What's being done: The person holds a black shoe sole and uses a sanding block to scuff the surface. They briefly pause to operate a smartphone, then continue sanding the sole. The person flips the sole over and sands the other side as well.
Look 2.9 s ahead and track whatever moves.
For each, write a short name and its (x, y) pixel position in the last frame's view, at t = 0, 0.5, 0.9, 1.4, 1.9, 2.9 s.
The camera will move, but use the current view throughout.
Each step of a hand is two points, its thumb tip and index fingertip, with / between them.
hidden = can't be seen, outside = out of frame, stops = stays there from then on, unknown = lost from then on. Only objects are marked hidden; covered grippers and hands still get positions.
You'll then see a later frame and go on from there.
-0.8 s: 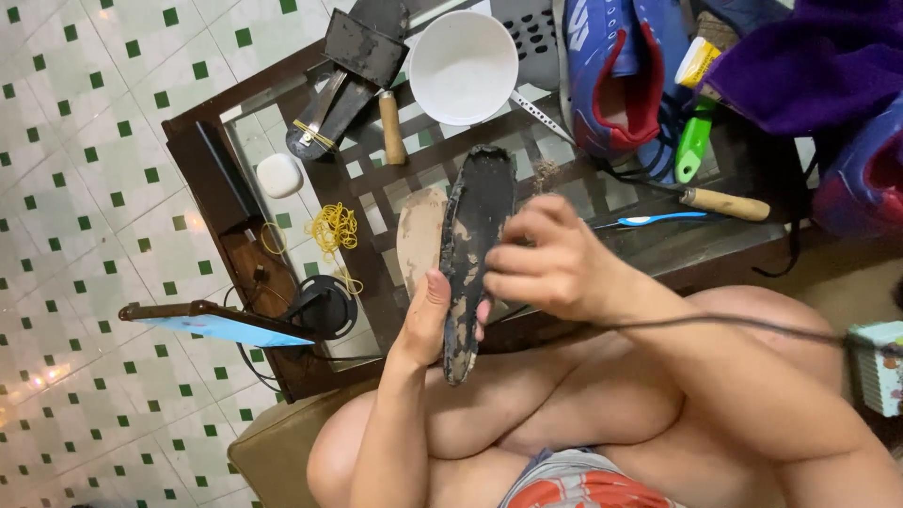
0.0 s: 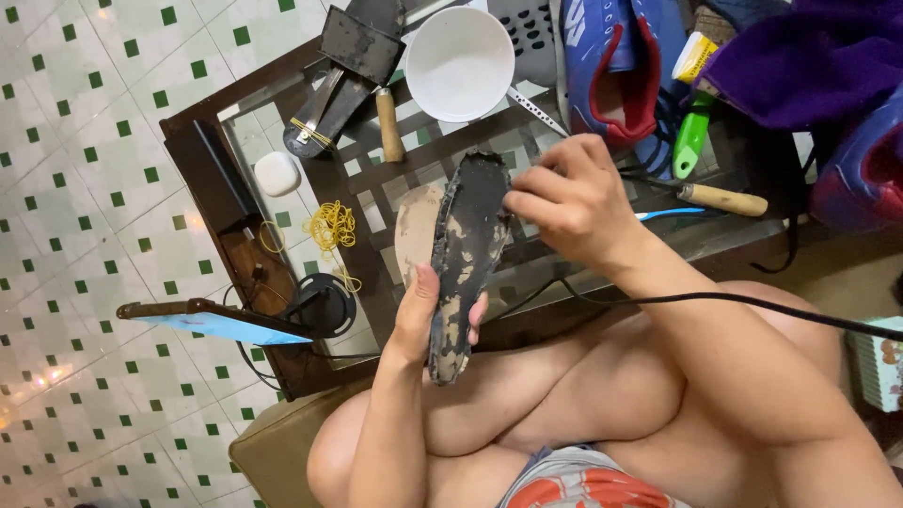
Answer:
black shoe sole with tan patches: (467, 262) (472, 289) (465, 313) (467, 294) (466, 295) (475, 299)
left hand: (415, 257)/(479, 276) (444, 271)/(493, 277) (442, 269)/(487, 279) (428, 259)/(493, 259) (423, 253)/(500, 278) (440, 266)/(496, 297)
right hand: (514, 180)/(509, 201) (495, 212)/(498, 229) (495, 295)/(484, 293) (488, 317)/(484, 265) (490, 245)/(489, 227) (473, 243)/(485, 234)

